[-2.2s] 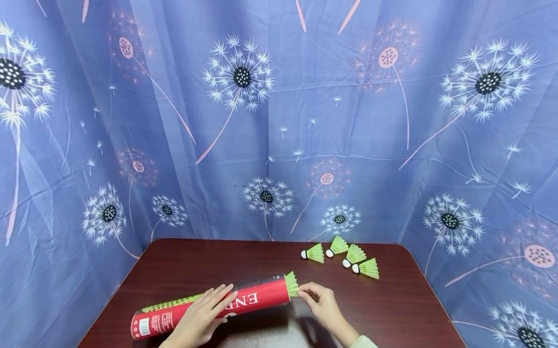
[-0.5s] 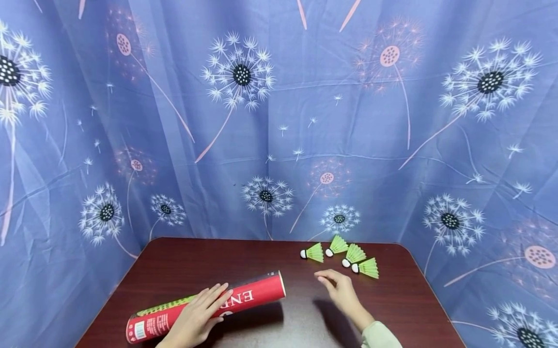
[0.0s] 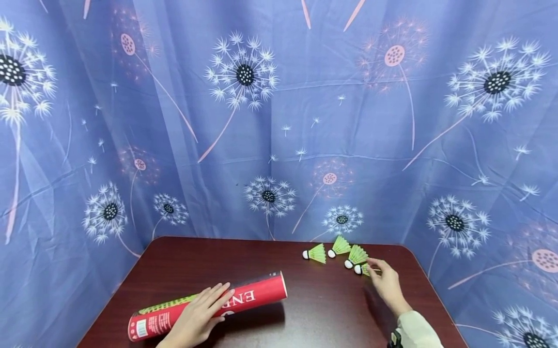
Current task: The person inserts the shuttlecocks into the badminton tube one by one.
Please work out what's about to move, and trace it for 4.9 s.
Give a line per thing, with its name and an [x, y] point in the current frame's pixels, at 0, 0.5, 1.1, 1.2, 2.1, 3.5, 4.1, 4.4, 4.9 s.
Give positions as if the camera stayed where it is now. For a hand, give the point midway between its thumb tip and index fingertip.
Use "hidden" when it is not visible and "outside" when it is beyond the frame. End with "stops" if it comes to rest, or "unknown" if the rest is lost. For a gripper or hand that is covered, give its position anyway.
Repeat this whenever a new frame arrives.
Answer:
yellow-green shuttlecock: [364, 270] [364, 270] [370, 271] [370, 272] [355, 267] [301, 278] [294, 281] [291, 282] [290, 284]
right hand: [370, 264] [385, 267] [379, 276] [380, 276] [368, 273] [314, 282] [304, 287] [299, 289] [296, 290]

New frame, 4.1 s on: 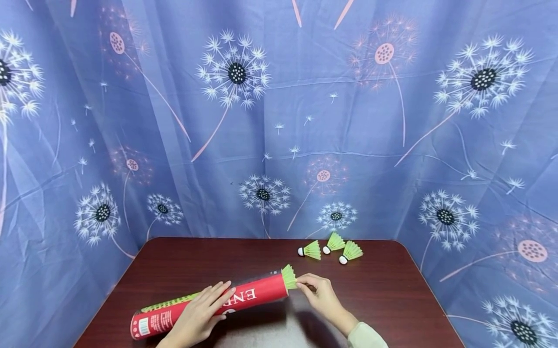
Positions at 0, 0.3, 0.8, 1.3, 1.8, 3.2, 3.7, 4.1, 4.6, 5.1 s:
right hand: [299, 284] [294, 286] [291, 287] [287, 289] [293, 283] [319, 258] [318, 260] [319, 260] [323, 261] [319, 267]

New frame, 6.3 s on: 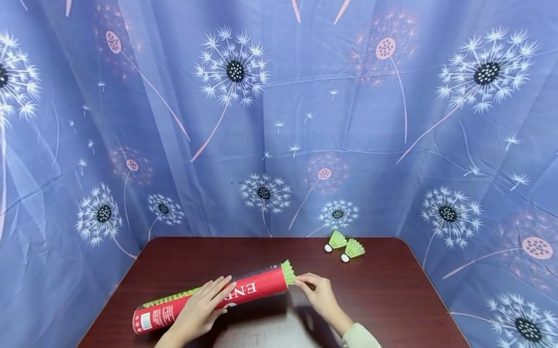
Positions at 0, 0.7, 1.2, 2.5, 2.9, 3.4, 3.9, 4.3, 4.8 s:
yellow-green shuttlecock: [352, 250] [352, 250] [352, 250] [352, 250] [353, 250] [349, 254] [345, 260] [339, 261] [320, 263]
right hand: [297, 282] [290, 281] [285, 282] [359, 249] [362, 250] [362, 258] [358, 264] [353, 265] [334, 269]

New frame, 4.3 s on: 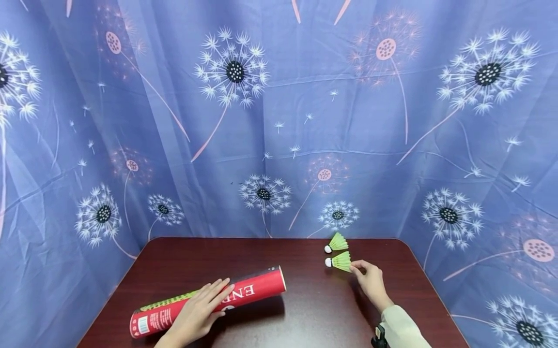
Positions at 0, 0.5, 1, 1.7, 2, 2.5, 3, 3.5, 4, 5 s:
yellow-green shuttlecock: [339, 262] [320, 264] [298, 269] [286, 276] [285, 277] [283, 279] hidden hidden hidden hidden
right hand: [353, 267] [334, 270] [314, 274] [296, 283] [294, 283] [289, 285] [286, 287] [288, 288] [314, 266] [347, 247]

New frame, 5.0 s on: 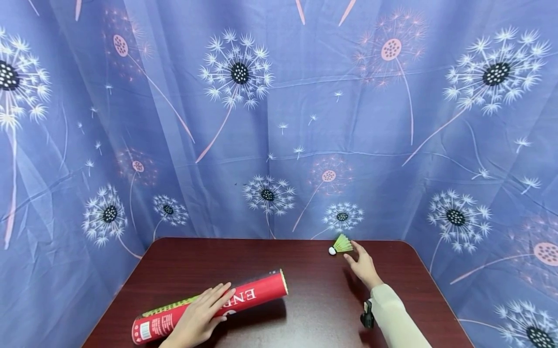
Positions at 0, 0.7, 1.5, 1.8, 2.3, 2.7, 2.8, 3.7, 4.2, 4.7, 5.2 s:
yellow-green shuttlecock: [341, 246] [339, 246] [337, 255] [337, 256] [333, 257] [325, 260] [324, 261] [296, 277] [290, 280] stops
right hand: [352, 248] [350, 249] [348, 259] [349, 260] [345, 260] [338, 264] [336, 265] [309, 282] [298, 286] stops

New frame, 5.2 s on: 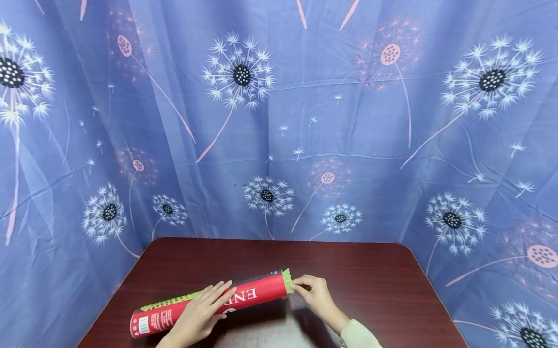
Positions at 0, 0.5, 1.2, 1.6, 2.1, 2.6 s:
red badminton tube: [208, 304] [208, 302] [213, 304] [212, 304] [213, 300] [204, 290]
left hand: [234, 302] [234, 301] [238, 302] [236, 303] [238, 298] [231, 284]
right hand: [293, 287] [293, 287] [288, 287] [289, 292] [297, 288] [323, 290]

